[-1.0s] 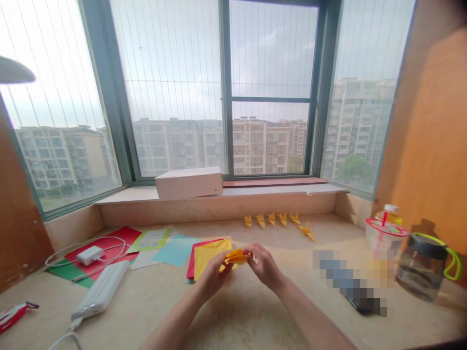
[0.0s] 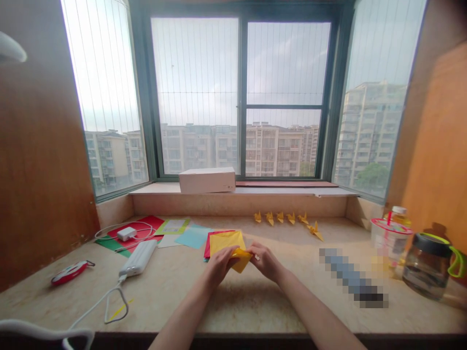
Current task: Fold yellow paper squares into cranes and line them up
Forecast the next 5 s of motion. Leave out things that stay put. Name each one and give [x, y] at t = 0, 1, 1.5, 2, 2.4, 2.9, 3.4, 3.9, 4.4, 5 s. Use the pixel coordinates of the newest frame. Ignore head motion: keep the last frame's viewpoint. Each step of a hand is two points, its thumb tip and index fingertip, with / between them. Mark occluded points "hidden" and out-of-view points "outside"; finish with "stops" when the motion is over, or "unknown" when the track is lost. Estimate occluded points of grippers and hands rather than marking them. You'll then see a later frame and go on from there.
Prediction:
folded yellow paper square: [242, 258] [242, 253] [244, 255] [240, 249] [245, 238] [244, 242] [244, 238] [246, 228] [248, 236] [249, 237]
left hand: [239, 259]/[241, 250] [239, 258]/[238, 249] [236, 256]/[240, 252] [234, 247]/[235, 247] [240, 231]/[241, 234] [237, 234]/[243, 243] [233, 231]/[233, 235] [231, 230]/[228, 231] [238, 237]/[241, 237] [235, 232]/[241, 235]
right hand: [246, 256]/[244, 257] [249, 249]/[249, 245] [248, 250]/[249, 242] [248, 250]/[244, 243] [250, 234]/[249, 238] [254, 242]/[251, 236] [258, 241]/[257, 241] [260, 233]/[261, 233] [260, 233]/[261, 230] [264, 237]/[261, 236]

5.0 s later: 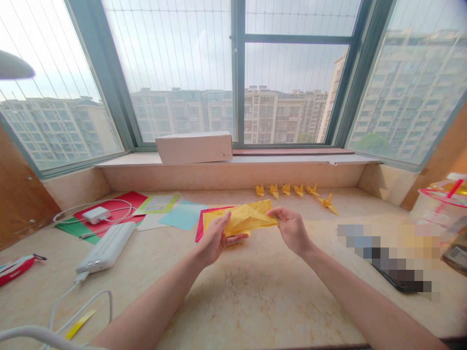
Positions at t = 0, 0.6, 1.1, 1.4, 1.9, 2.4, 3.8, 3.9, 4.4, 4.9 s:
folded yellow paper square: [250, 217] [249, 220] [253, 227] [264, 247] [260, 247] [252, 235] [255, 239] [252, 241] [258, 256] [255, 252]
left hand: [232, 212]/[239, 214] [243, 222]/[245, 218] [244, 225]/[247, 227] [255, 240]/[256, 245] [247, 225]/[246, 241] [236, 216]/[237, 228] [250, 230]/[248, 247] [249, 229]/[246, 246] [242, 225]/[240, 242] [245, 224]/[241, 241]
right hand: [271, 216]/[267, 216] [260, 218]/[258, 221] [264, 215]/[263, 209] [260, 234]/[259, 242] [255, 231]/[256, 242] [264, 222]/[264, 228] [263, 218]/[258, 220] [263, 218]/[257, 220] [258, 223]/[249, 225] [259, 220]/[251, 223]

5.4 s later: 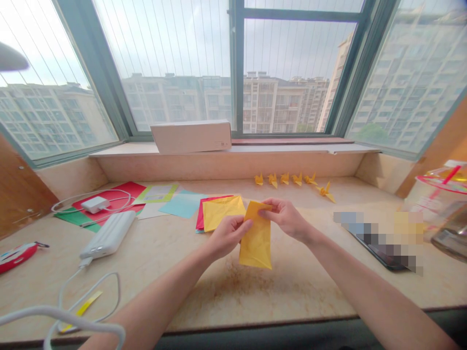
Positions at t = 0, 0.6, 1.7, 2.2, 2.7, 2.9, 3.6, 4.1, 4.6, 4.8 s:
folded yellow paper square: [256, 235] [250, 234] [248, 225] [249, 225] [252, 230] [255, 232] [252, 238] [258, 235] [253, 230] [253, 231]
left hand: [256, 224]/[254, 234] [255, 225]/[254, 225] [245, 210]/[245, 223] [247, 212]/[246, 225] [252, 216]/[251, 229] [254, 219]/[253, 228] [258, 222]/[248, 234] [261, 229]/[258, 217] [241, 210]/[240, 221] [242, 211]/[241, 220]
right hand: [259, 213]/[257, 208] [260, 217]/[260, 218] [264, 202]/[257, 193] [263, 203]/[255, 206] [265, 203]/[260, 201] [265, 202]/[260, 205] [262, 206]/[258, 206] [260, 206]/[259, 199] [261, 205]/[258, 198] [259, 206]/[254, 207]

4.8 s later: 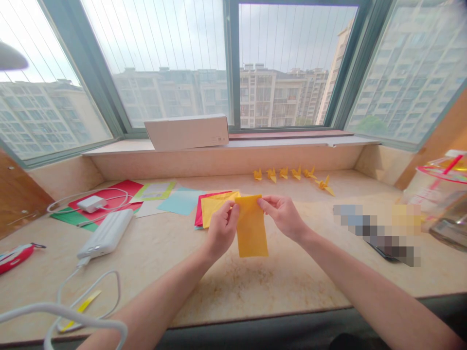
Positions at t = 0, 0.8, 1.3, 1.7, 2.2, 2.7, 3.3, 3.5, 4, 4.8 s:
folded yellow paper square: [252, 227] [250, 230] [250, 231] [252, 239] [250, 230] [253, 227] [250, 208] [252, 207] [254, 202] [249, 233]
left hand: [240, 207]/[239, 216] [246, 209]/[246, 213] [246, 210]/[246, 215] [253, 216]/[249, 223] [249, 213]/[243, 228] [255, 223]/[250, 233] [256, 224]/[258, 220] [256, 226]/[259, 225] [249, 213]/[255, 218] [251, 221]/[253, 227]
right hand: [257, 201]/[252, 203] [257, 205]/[248, 204] [258, 203]/[250, 206] [255, 208]/[252, 210] [259, 202]/[256, 204] [259, 204]/[255, 201] [257, 203]/[257, 205] [258, 202]/[259, 204] [262, 199]/[261, 203] [259, 216]/[255, 216]

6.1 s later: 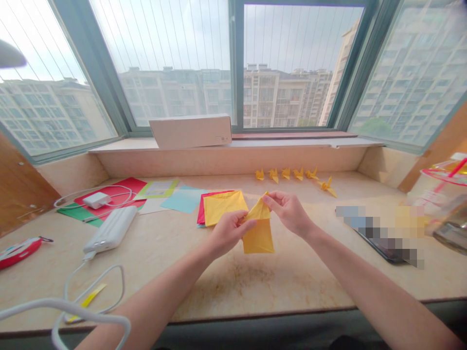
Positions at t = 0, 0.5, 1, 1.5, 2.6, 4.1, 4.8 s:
folded yellow paper square: [258, 227] [237, 202] [244, 198] [240, 198] [238, 198] [238, 194] [230, 204]
left hand: [259, 221]/[253, 228] [234, 199]/[238, 199] [240, 202]/[241, 196] [248, 208]/[254, 203] [247, 208]/[251, 202] [251, 209]/[256, 211] [241, 204]/[243, 197]
right hand: [264, 196]/[259, 201] [248, 243]/[239, 228] [267, 208]/[259, 205] [262, 211]/[256, 212] [263, 204]/[261, 207] [263, 210]/[256, 210] [249, 214]/[250, 231]

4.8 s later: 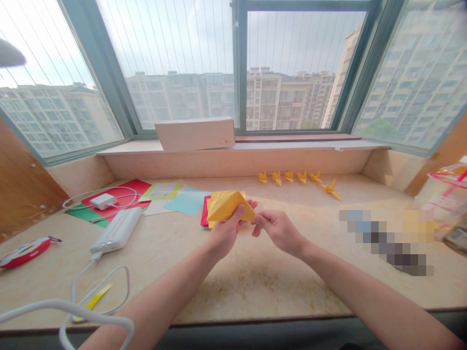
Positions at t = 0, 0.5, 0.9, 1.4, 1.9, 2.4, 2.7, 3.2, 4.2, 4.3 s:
folded yellow paper square: [234, 206] [235, 208] [251, 222] [253, 229] [245, 210] [250, 199] [250, 199] [254, 199] [251, 206] [250, 204]
left hand: [245, 207]/[247, 199] [249, 210]/[254, 203] [232, 201]/[255, 202] [252, 213]/[251, 216] [243, 206]/[238, 196] [256, 217]/[255, 210] [257, 221]/[254, 207] [258, 219]/[257, 209] [254, 211]/[239, 189] [251, 207]/[233, 187]
right hand: [253, 217]/[254, 233] [252, 216]/[252, 230] [269, 208]/[268, 217] [261, 227]/[251, 215] [257, 229]/[246, 227] [269, 204]/[265, 208] [264, 217]/[261, 213] [261, 211]/[260, 212] [263, 206]/[260, 211] [265, 204]/[256, 209]

